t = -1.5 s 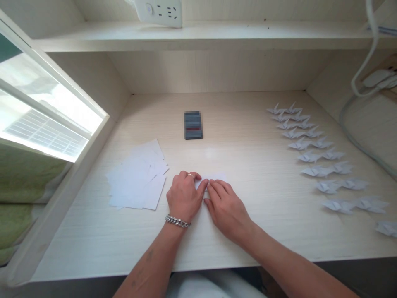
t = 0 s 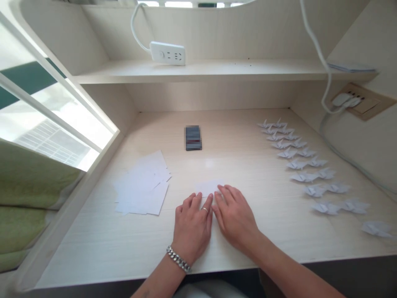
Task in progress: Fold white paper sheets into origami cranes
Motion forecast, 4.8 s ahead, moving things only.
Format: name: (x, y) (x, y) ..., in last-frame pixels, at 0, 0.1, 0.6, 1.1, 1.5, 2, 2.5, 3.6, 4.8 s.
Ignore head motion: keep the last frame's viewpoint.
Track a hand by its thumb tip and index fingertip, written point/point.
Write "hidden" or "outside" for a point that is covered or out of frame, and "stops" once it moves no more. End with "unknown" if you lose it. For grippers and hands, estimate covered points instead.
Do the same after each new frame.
folded white paper sheet: (210, 191) (210, 189) (210, 191) (210, 190) (210, 191) (209, 191) (211, 188) (211, 201) (204, 191)
left hand: (209, 211)/(212, 196) (207, 212)/(211, 197) (192, 215)/(194, 200) (206, 213)/(208, 197) (206, 214)/(210, 198) (195, 217)/(197, 200) (205, 204)/(208, 193) (195, 186)/(194, 191) (198, 181)/(195, 182)
right hand: (215, 206)/(214, 193) (210, 211)/(206, 196) (203, 216)/(203, 197) (213, 211)/(214, 195) (215, 209)/(213, 195) (203, 219)/(204, 198) (219, 208)/(219, 192) (218, 197)/(221, 208) (219, 185)/(218, 189)

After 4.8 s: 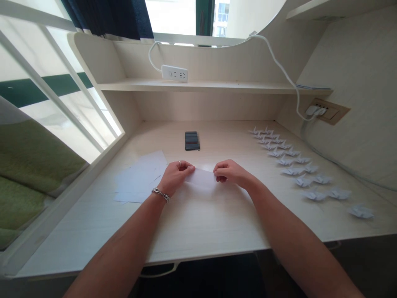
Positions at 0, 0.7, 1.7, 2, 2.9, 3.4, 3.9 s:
folded white paper sheet: (202, 179) (209, 180) (203, 165) (202, 167) (197, 183) (197, 176) (197, 181)
left hand: (196, 167)/(194, 171) (193, 177)/(193, 182) (195, 165)/(191, 170) (193, 164)/(190, 169) (203, 173)/(202, 174) (202, 167)/(201, 168) (204, 173)/(202, 171)
right hand: (216, 174)/(215, 177) (213, 169)/(214, 174) (214, 162)/(217, 170) (214, 167)/(218, 172) (204, 172)/(206, 173) (203, 167)/(205, 167) (204, 170)/(204, 171)

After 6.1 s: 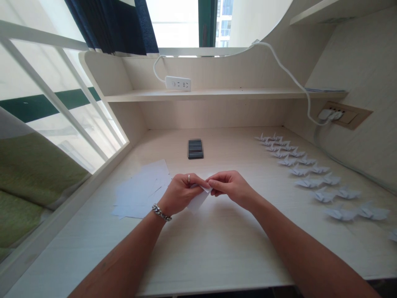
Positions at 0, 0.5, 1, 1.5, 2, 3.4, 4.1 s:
folded white paper sheet: (199, 197) (200, 195) (200, 190) (199, 192) (199, 192) (199, 185) (199, 188)
left hand: (208, 187)/(209, 188) (206, 186)/(208, 185) (204, 178)/(206, 174) (207, 182)/(206, 181) (207, 183)/(205, 180) (209, 185)/(204, 174) (204, 175)/(203, 184)

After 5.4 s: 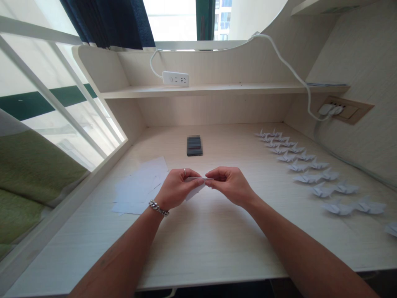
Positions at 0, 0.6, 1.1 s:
right hand: (204, 182)/(205, 178) (210, 175)/(207, 174) (206, 183)/(206, 188)

